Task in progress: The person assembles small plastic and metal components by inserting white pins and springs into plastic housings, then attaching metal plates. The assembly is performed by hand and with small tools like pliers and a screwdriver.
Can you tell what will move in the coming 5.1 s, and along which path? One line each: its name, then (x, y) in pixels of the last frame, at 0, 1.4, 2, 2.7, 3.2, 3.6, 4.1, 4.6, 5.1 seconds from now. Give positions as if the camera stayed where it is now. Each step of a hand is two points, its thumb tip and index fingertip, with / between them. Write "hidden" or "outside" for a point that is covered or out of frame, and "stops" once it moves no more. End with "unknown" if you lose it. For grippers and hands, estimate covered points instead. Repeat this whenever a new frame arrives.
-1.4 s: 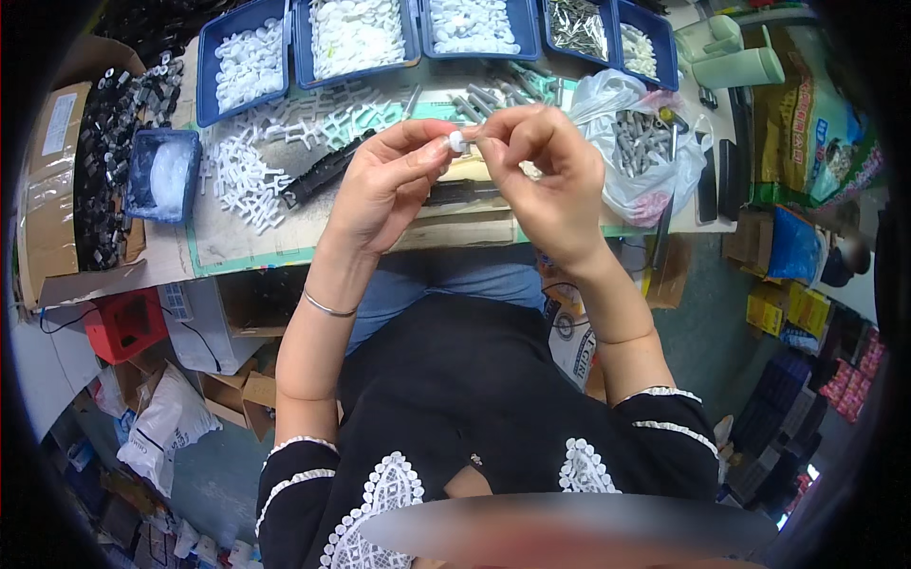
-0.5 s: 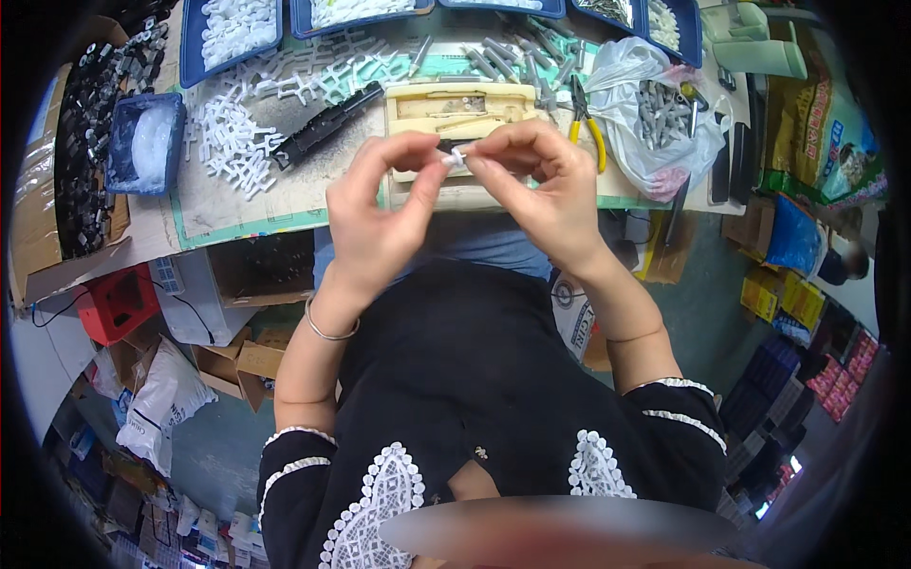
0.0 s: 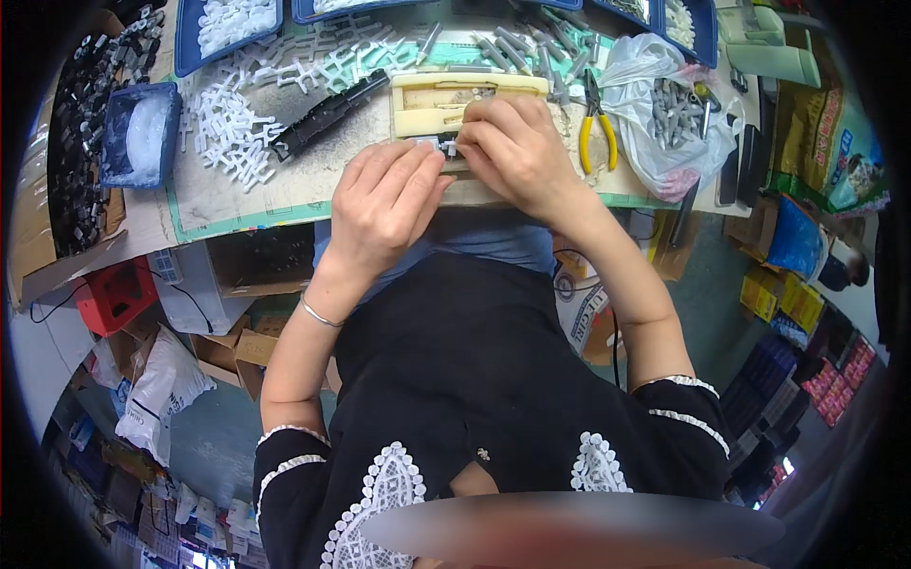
small white plastic gear: hidden hidden outside (478, 95) (464, 163) (466, 150) (459, 146) hidden hidden
thin metal pin: hidden hidden outside (470, 94) (470, 163) hidden hidden hidden hidden
left hand: (437, 178)/(439, 158) outside outside (459, 109)/(459, 85) (447, 198)/(437, 151) (465, 208)/(470, 172) (467, 202)/(465, 157) (445, 169)/(438, 148) (258, 3)/outside
right hand: (465, 150)/(469, 139) outside outside (494, 115)/(507, 103) (482, 177)/(487, 169) (481, 159)/(480, 148) (483, 160)/(479, 148) outside outside

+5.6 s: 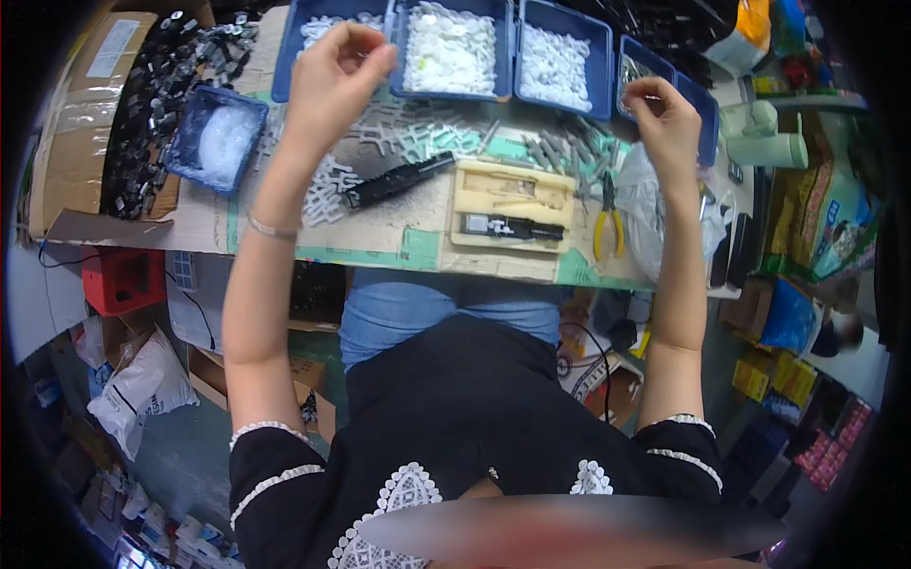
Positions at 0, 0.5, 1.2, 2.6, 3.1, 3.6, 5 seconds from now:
round white plastic wheel: (390, 51) (512, 182) (509, 234) (509, 227) (505, 227) (505, 227) hidden
thin metal pin: (626, 100) (524, 187) (513, 238) hidden hidden hidden hidden
left hand: (386, 51)/(386, 45) (490, 173)/(517, 165) (498, 242)/(512, 220) (490, 255)/(497, 231) (491, 252)/(499, 232) (497, 267)/(506, 241) (362, 164)/(362, 155)
right hand: (633, 96)/(628, 87) (532, 198)/(559, 203) (519, 247)/(511, 214) (525, 237)/(530, 232) (530, 237)/(532, 233) (522, 238)/(528, 227) (618, 156)/(615, 132)

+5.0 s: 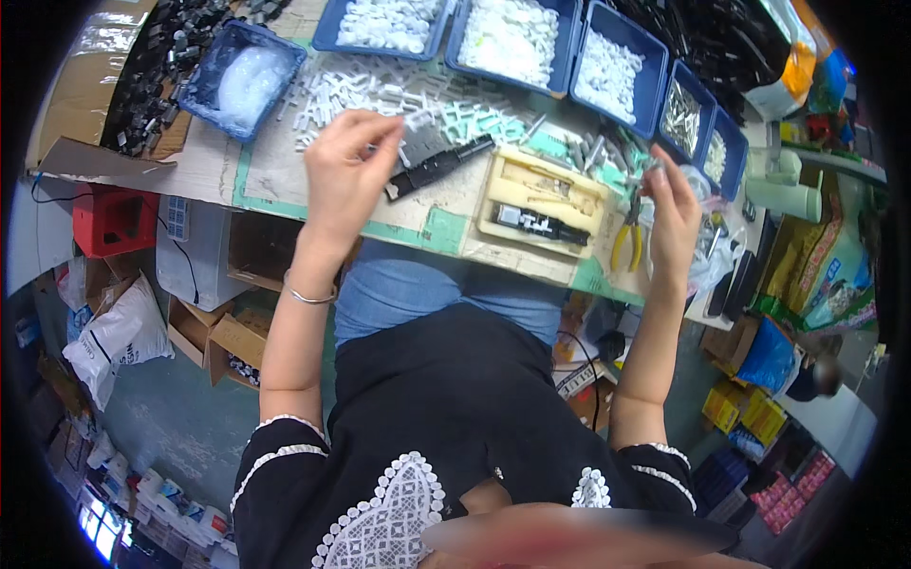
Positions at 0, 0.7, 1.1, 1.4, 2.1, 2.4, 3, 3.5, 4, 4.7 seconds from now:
white forked plastic lever: (401, 128) (462, 121) (389, 143) (232, 116) (217, 82) (222, 85) (467, 161) (512, 230) (544, 225) (541, 222)
gray plastic rod: (655, 164) (510, 153) (440, 169) (470, 165) (542, 146) (554, 168) (517, 171) (540, 239) (567, 236) (574, 234)
left hand: (398, 132)/(400, 123) (450, 140)/(458, 122) (381, 154)/(392, 124) (246, 125)/(227, 106) (212, 81)/(212, 72) (209, 83)/(211, 74) (443, 151)/(449, 135) (498, 237)/(507, 217) (517, 249)/(533, 228) (423, 199)/(424, 158)
right hand: (652, 175)/(653, 151) (517, 172)/(515, 150) (445, 191)/(435, 156) (467, 181)/(459, 151) (537, 164)/(541, 131) (545, 181)/(550, 146) (522, 207)/(534, 162) (545, 269)/(552, 240) (568, 259)/(577, 238) (598, 246)/(615, 227)

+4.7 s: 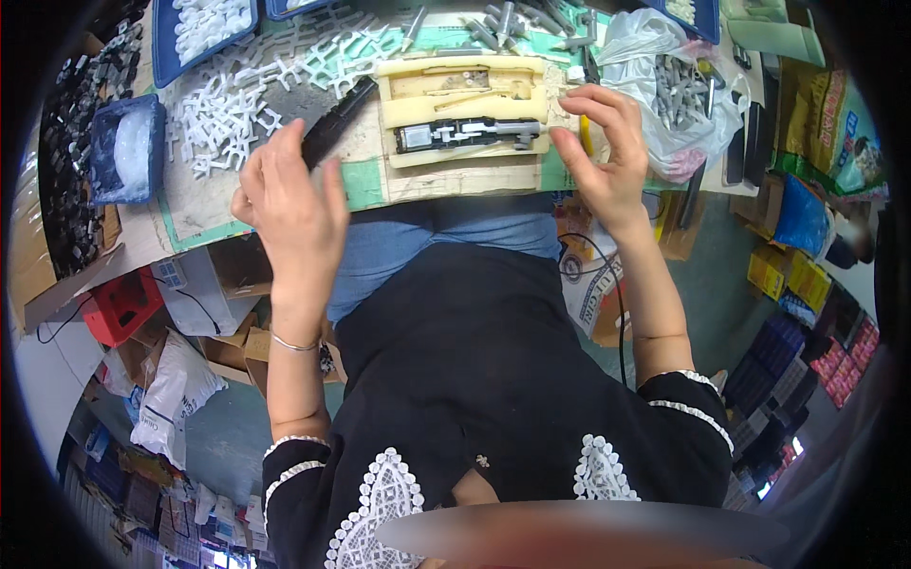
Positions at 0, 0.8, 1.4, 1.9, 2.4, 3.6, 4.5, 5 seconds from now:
yellow-handled pliers: (587, 121) (587, 121) (587, 121) (587, 121) (587, 121) (587, 121) (587, 99) (625, 86)
small mallet with yellow tip: (709, 74) (709, 74) (732, 72) (634, 117) (594, 123) (391, 106) (703, 48) (703, 48)
black plastic housing base: (467, 135) (467, 135) (467, 135) (467, 135) (467, 135) (467, 135) (479, 122) (427, 109)
black plastic housing cover: (332, 125) (470, 149) (486, 131) (489, 130) (487, 125) (443, 124) (481, 115) (428, 102)
left hand: (329, 161)/(302, 123) (439, 178)/(450, 152) (467, 156)/(475, 126) (458, 152)/(466, 123) (465, 145)/(461, 131) (474, 212)/(481, 190) (480, 151)/(467, 110) (426, 115)/(445, 80)
right hand: (553, 133)/(563, 104) (545, 167)/(570, 99) (716, 88)/(726, 82) (607, 137)/(601, 106) (589, 142)/(586, 100) (406, 141)/(394, 103) (592, 123)/(604, 118) (623, 121)/(611, 112)

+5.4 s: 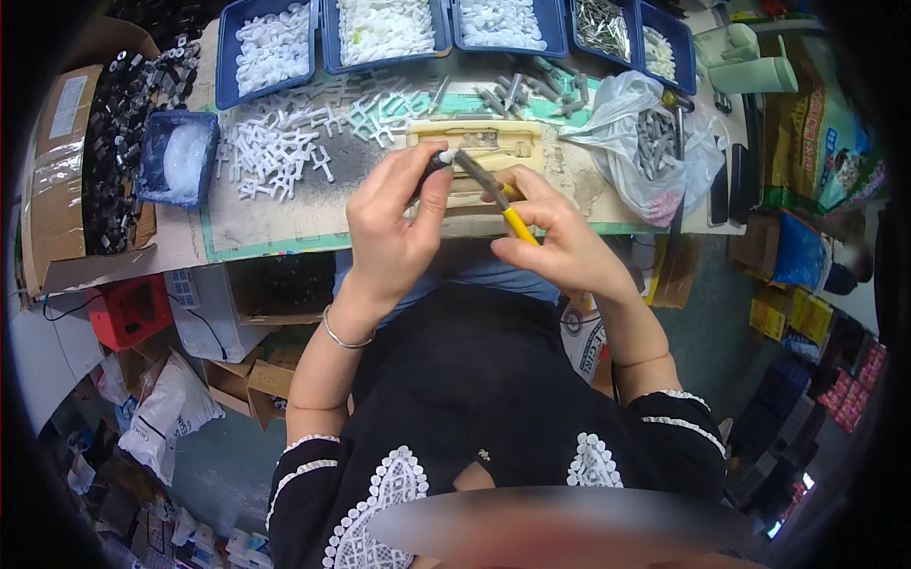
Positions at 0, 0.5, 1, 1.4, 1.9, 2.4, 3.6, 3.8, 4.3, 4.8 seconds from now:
yellow-handled pliers: (497, 196) (491, 233) (601, 148) (585, 146) (588, 153) stops
black plastic housing base: (433, 168) (434, 217) (413, 239) (318, 284) hidden hidden hidden hidden hidden hidden
black plastic housing cover: (433, 164) (433, 213) (409, 236) (314, 282) hidden hidden hidden hidden hidden hidden
long black plastic shell: hidden hidden hidden hidden hidden outside (433, 100) (442, 106) stops
left hand: (444, 171)/(442, 141) (449, 221)/(453, 194) (412, 245)/(435, 228) (322, 295)/(326, 281) (320, 275)/(310, 257) (343, 289)/(335, 273) (416, 160)/(405, 122) (422, 168)/(420, 136) (428, 174)/(430, 153) (424, 170)/(426, 152)
right hand: (498, 253)/(515, 243) (485, 267)/(509, 263) (569, 174)/(583, 186) (588, 160)/(605, 153) outside outside (462, 123)/(455, 105) (491, 38)/(485, 24) outside outside

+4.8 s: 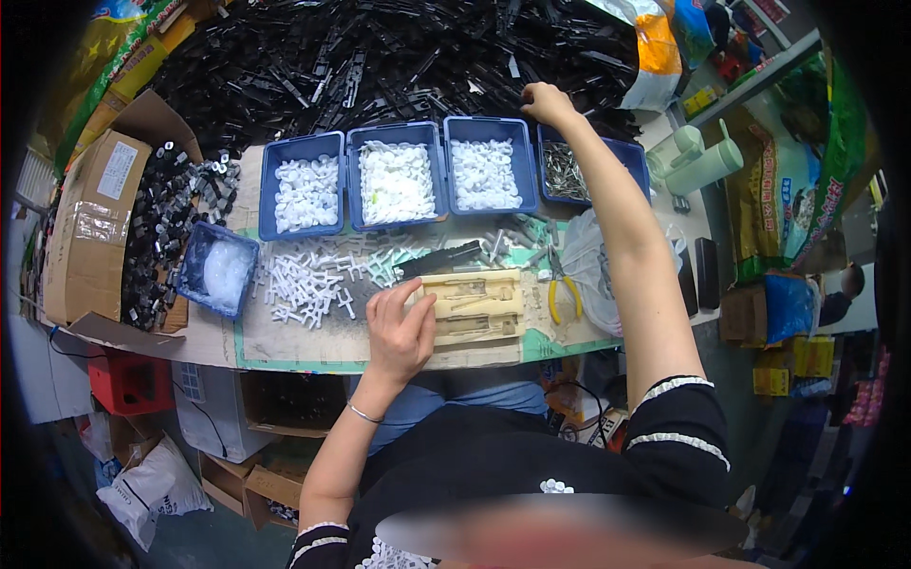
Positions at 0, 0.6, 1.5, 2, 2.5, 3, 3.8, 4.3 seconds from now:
long black plastic shell: hidden (477, 194) (472, 322) (480, 319) stops
handful of small metal motors: hidden hidden hidden (178, 240) (174, 271) (197, 313) (276, 331) (329, 306)
left hand: (428, 312)/(430, 298) (417, 259)/(409, 234) (291, 290)/(278, 264) (188, 231)/(169, 223) (183, 260)/(170, 251) (203, 306)/(190, 299) (289, 319)/(269, 312) (265, 320)/(228, 315)
right hand: (526, 111)/(525, 99) (487, 194)/(479, 181) (485, 331)/(499, 322) (494, 327)/(498, 325) (496, 323)/(498, 321) (498, 321)/(501, 318) (320, 355)/(311, 339) (393, 287)/(380, 267)

